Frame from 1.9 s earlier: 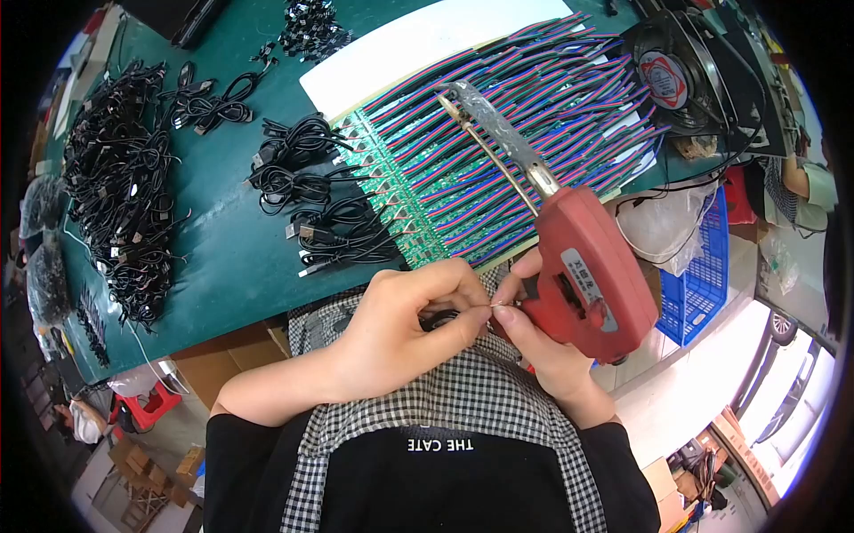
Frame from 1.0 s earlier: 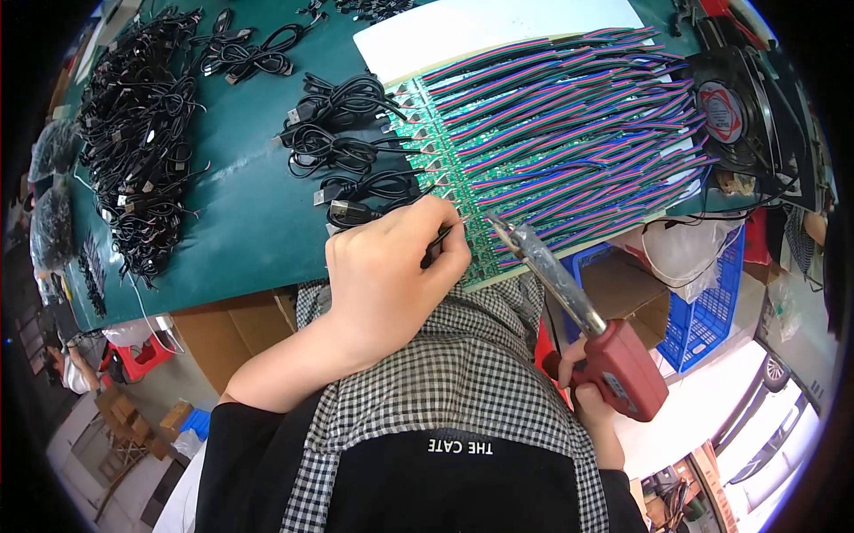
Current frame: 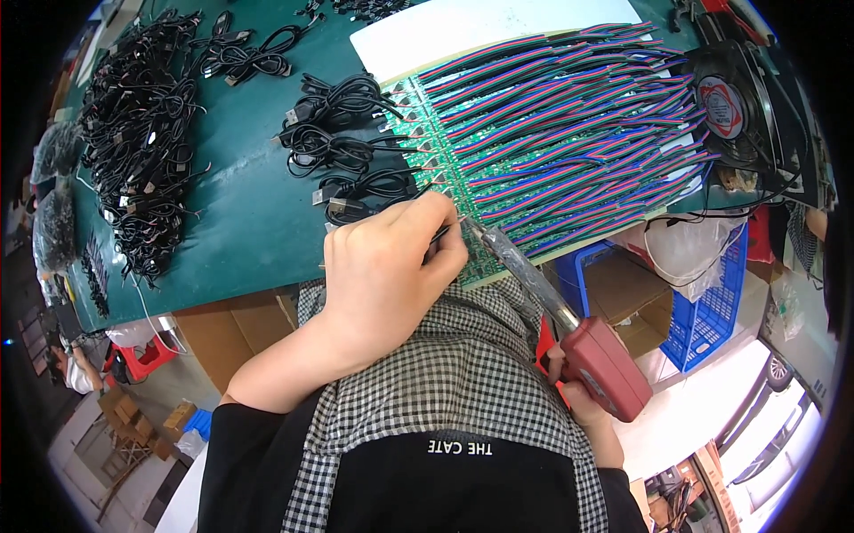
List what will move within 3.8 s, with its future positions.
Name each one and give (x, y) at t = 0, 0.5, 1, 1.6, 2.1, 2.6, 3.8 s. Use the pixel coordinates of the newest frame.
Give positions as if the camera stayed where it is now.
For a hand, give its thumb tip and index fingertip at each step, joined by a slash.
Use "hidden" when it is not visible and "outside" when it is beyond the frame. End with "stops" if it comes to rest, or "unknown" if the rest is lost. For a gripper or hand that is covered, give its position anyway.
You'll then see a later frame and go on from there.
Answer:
red soldering gun: (590, 344) (608, 349) (597, 348) (602, 346) (635, 330) (644, 336) (604, 278)
coiled black USB cable: (435, 243) (436, 239) hidden hidden (369, 241) stops
coiled black USB cable: hidden hidden hidden hidden hidden (202, 173) (466, 314)
left hand: (441, 231)/(443, 222) (439, 228)/(437, 222) (442, 235)/(447, 227) (439, 231)/(430, 229) (236, 164)/(228, 145) (195, 120)/(203, 108) (510, 327)/(506, 324)
right hand: (542, 389)/(566, 335) (572, 397)/(575, 332) (557, 401)/(569, 339) (573, 402)/(560, 344) (619, 384)/(609, 326) (623, 386)/(610, 325) (519, 326)/(546, 277)

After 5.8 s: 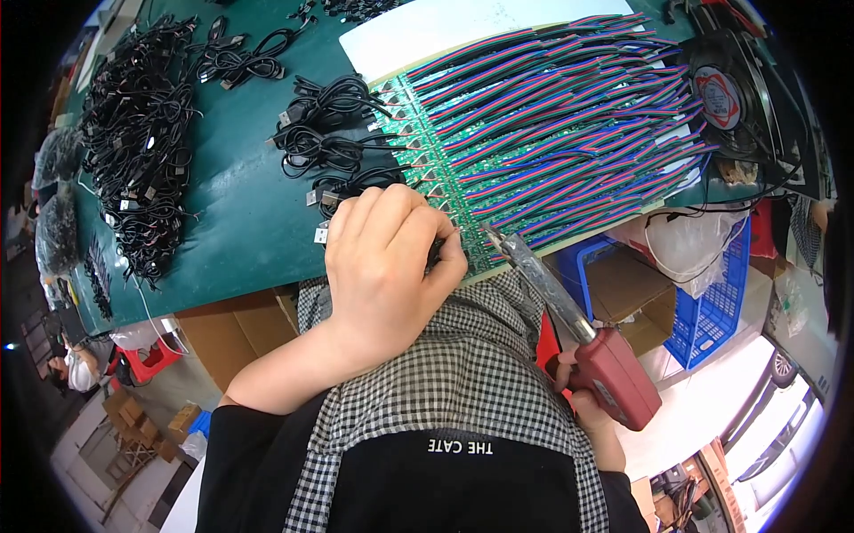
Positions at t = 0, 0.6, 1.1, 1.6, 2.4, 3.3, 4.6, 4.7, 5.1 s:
red soldering gun: (600, 354) (599, 358) (590, 358) (636, 356) (653, 337) (617, 278) (589, 367) (589, 367) (598, 368)
coiled black USB cable: (434, 256) (417, 268) hidden hidden (428, 262) hidden hidden hidden hidden
coiled black USB cable: (254, 60) (254, 60) (254, 60) (254, 60) (225, 41) (481, 308) (440, 268) stops
left hand: (438, 236)/(438, 236) (444, 250)/(443, 243) (446, 249)/(440, 249) (450, 249)/(451, 250) (179, 17)/(191, 17) (513, 318)/(511, 311) (444, 255)/(443, 248) stops
right hand: (555, 401)/(571, 342) (564, 404)/(573, 347) (552, 405)/(579, 343) (607, 413)/(594, 351) (620, 391)/(620, 326) (529, 311)/(553, 285) (548, 407)/(574, 347) (542, 414)/(573, 350) (552, 410)/(574, 357)

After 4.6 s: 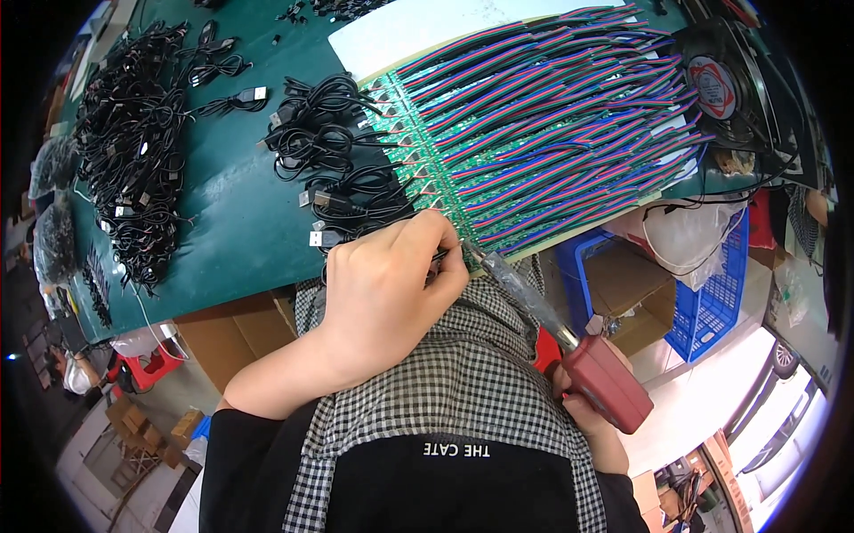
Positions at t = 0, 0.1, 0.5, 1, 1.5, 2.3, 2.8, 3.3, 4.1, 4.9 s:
red soldering gun: (590, 362) (590, 362) (599, 364) (602, 360) (593, 358) (591, 363) (618, 372) (754, 389) (742, 372) (652, 276)
coiled black USB cable: (435, 266) (435, 266) (433, 265) (428, 261) (319, 244) (316, 236) (316, 234) (354, 238) (409, 245) hidden
coiled black USB cable: (229, 103) (229, 103) (229, 103) (229, 103) (229, 103) (229, 103) (229, 103) (229, 103) (246, 104) (486, 325)
left hand: (438, 253)/(437, 246) (438, 253)/(437, 246) (437, 252)/(435, 245) (446, 256)/(448, 249) (446, 256)/(448, 246) (445, 253)/(440, 248) (447, 252)/(442, 247) (434, 256)/(432, 247) (228, 125)/(227, 101) (486, 339)/(533, 293)
right hand: (548, 404)/(573, 342) (543, 411)/(573, 346) (553, 407)/(574, 353) (572, 409)/(569, 355) (552, 406)/(571, 348) (558, 408)/(580, 343) (573, 403)/(578, 361) (747, 378)/(760, 330) (743, 359)/(757, 336) (548, 314)/(590, 265)

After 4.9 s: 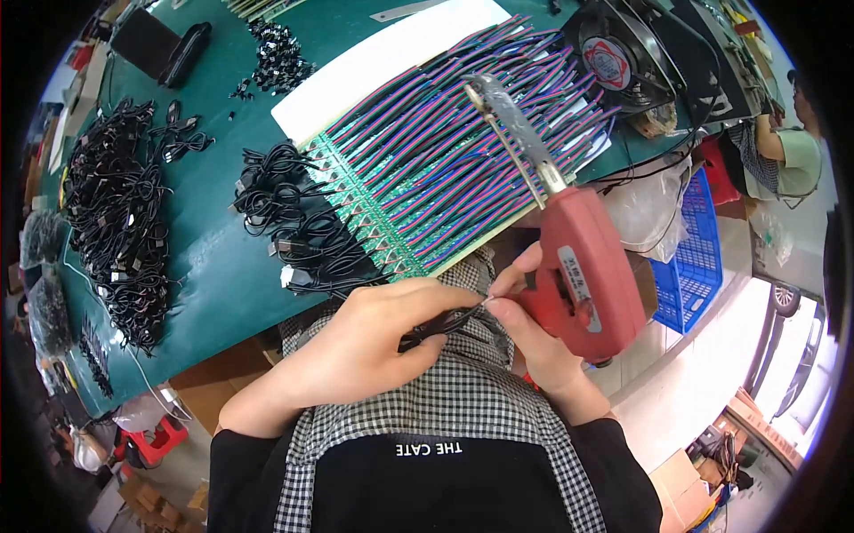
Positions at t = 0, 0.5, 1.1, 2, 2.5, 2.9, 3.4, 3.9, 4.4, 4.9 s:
red soldering gun: (576, 247) (573, 241) (556, 261) (593, 345) (562, 356) (559, 355) (573, 351) (569, 352) (588, 350) (627, 251)
coiled black USB cable: (435, 325) (430, 315) (426, 318) (385, 298) (391, 301) (392, 298) (384, 297) (301, 316) (300, 315) (321, 303)
left hand: (443, 340)/(473, 291) (468, 316)/(458, 315) (459, 315)/(455, 311) (397, 286)/(393, 280) (397, 286)/(396, 278) (396, 286)/(394, 278) (393, 284)/(392, 278) (399, 290)/(400, 284) (408, 289)/(400, 288) (401, 290)/(399, 279)
right hand: (490, 305)/(515, 253) (487, 302)/(516, 251) (474, 304)/(512, 229) (548, 395)/(548, 344) (529, 404)/(545, 339) (529, 404)/(544, 342) (539, 402)/(547, 344) (536, 405)/(543, 351) (554, 402)/(552, 344) (636, 309)/(607, 235)

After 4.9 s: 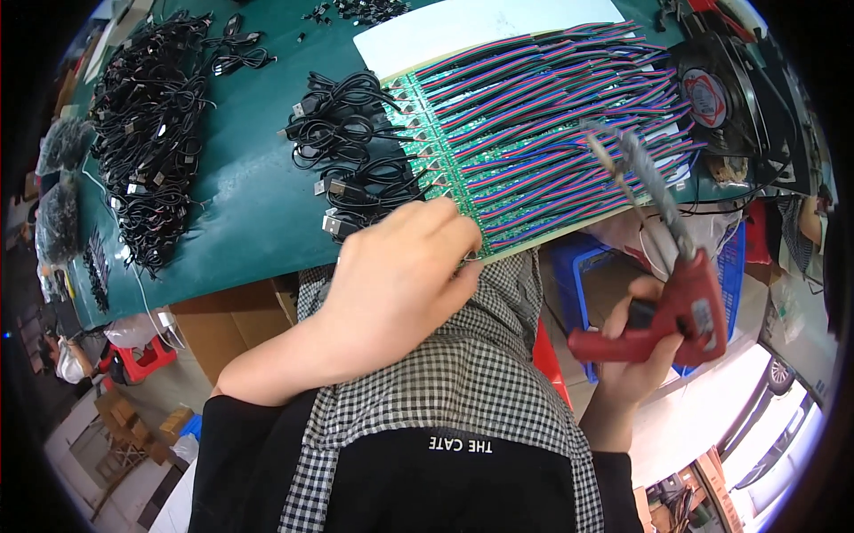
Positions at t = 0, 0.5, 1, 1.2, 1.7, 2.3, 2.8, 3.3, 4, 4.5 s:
red soldering gun: (685, 286) (651, 98) (655, 82) (608, 32) (600, 26) (592, 19) (580, 20) (575, 11) (585, 20) (646, 52)
green circuit board panel with ribbon wires: (536, 136) (533, 151) (527, 157) (531, 159) (535, 162) (531, 151) (521, 137) (245, 289) hidden hidden
coiled black USB cable: (371, 256) (396, 249) (360, 264) (378, 270) (396, 272) (404, 262) (402, 246) hidden hidden hidden
left hand: (459, 261)/(463, 250) (412, 145)/(377, 82) (385, 154)/(351, 94) (414, 172)/(368, 89) (432, 199)/(376, 98) (445, 225)/(392, 100) (440, 205)/(384, 94) (154, 319)/(151, 306) (288, 85)/(282, 68) (324, 59)/(323, 53)
right hand: (680, 345)/(667, 264) (690, 122)/(621, 71) (678, 101)/(615, 57) (645, 41)/(573, 11) (629, 30)/(561, 9) (614, 24)/(553, 6) (600, 23)/(544, 3) (600, 16)/outside (608, 28)/(550, 6) (688, 82)/(601, 35)

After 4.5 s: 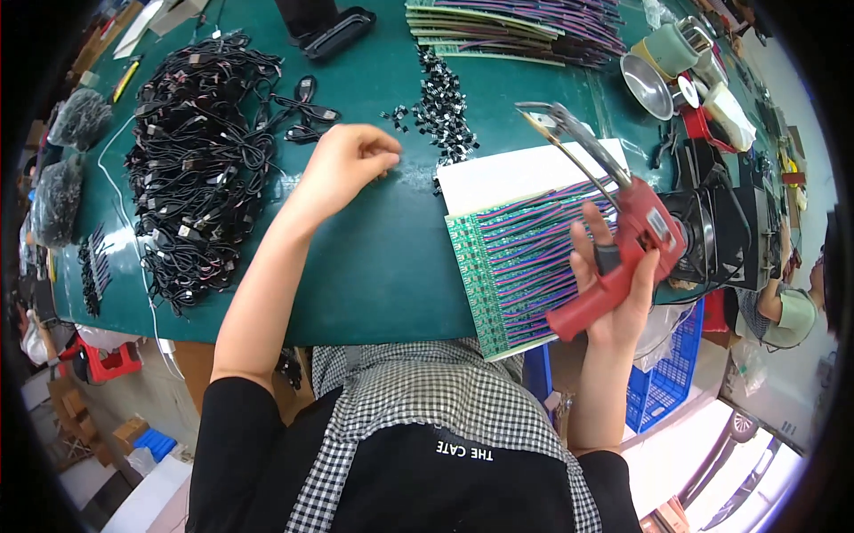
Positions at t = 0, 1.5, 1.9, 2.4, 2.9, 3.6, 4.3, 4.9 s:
red soldering gun: (638, 224) (560, 349) (559, 350) (562, 354) (559, 354) (561, 354) (575, 340) (563, 347)
small black three-pin component: hidden hidden hidden hidden hidden hidden (404, 131) (454, 244)
left hand: (392, 161)/(390, 153) (446, 231)/(444, 219) stops
right hand: (659, 252)/(610, 202) (518, 389)/(546, 335) (519, 390)/(543, 337) (517, 394)/(543, 343) (516, 392)/(545, 342) (522, 385)/(541, 343) (553, 375)/(542, 334) (534, 383)/(532, 348)

